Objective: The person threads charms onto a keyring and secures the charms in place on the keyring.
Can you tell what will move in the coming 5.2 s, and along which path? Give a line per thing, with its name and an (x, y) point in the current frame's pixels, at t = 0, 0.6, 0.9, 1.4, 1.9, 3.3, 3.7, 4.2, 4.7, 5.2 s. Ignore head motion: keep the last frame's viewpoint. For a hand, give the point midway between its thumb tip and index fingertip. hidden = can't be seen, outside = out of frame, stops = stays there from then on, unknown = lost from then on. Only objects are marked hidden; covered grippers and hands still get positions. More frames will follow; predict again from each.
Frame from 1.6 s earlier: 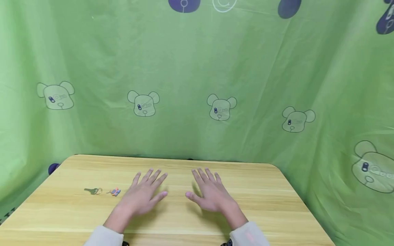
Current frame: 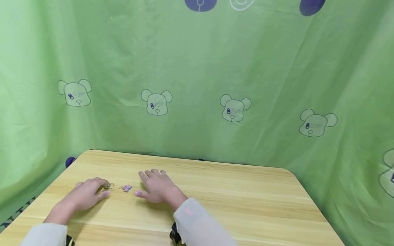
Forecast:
brass key on a keyring: (108, 186) (112, 185) (112, 187) (112, 189) (113, 191) (115, 183) (124, 180) (145, 174) (169, 176) (190, 178)
small pink and blue charm: (126, 188) (125, 186) (122, 186) hidden hidden hidden hidden hidden (182, 175) (198, 179)
left hand: (121, 186) (123, 186) (124, 187) (124, 190) (125, 193) (124, 183) (134, 176) (154, 170) (176, 171) (196, 173)
right hand: (148, 181) (133, 186) (132, 187) (132, 186) (138, 186) (148, 171) (151, 166) (166, 166) (188, 170) (206, 172)

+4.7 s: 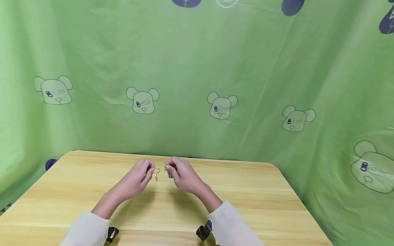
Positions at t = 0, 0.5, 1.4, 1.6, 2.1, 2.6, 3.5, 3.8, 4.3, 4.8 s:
brass key on a keyring: (156, 175) (177, 176) (188, 184) (189, 185) (189, 184) (185, 183) (183, 180) (181, 178) stops
small pink and blue charm: (170, 174) (186, 176) (194, 180) (194, 180) (194, 181) (191, 181) stops
left hand: (164, 169) (184, 171) (196, 177) (196, 177) (196, 178) (192, 176) (191, 173) (189, 171) stops
right hand: (176, 168) (194, 169) (202, 172) (203, 172) (202, 174) (199, 174) (198, 173) stops

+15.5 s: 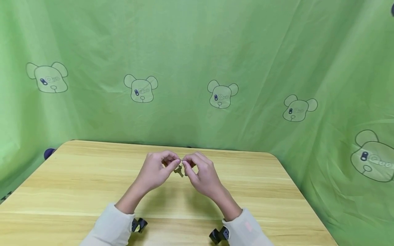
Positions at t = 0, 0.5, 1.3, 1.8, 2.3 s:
brass key on a keyring: (179, 169) (176, 168) (173, 179) (173, 201) (174, 202)
left hand: (189, 161) (188, 160) (181, 175) (181, 194) (184, 197)
right hand: (193, 162) (193, 162) (189, 178) (191, 200) (194, 202)

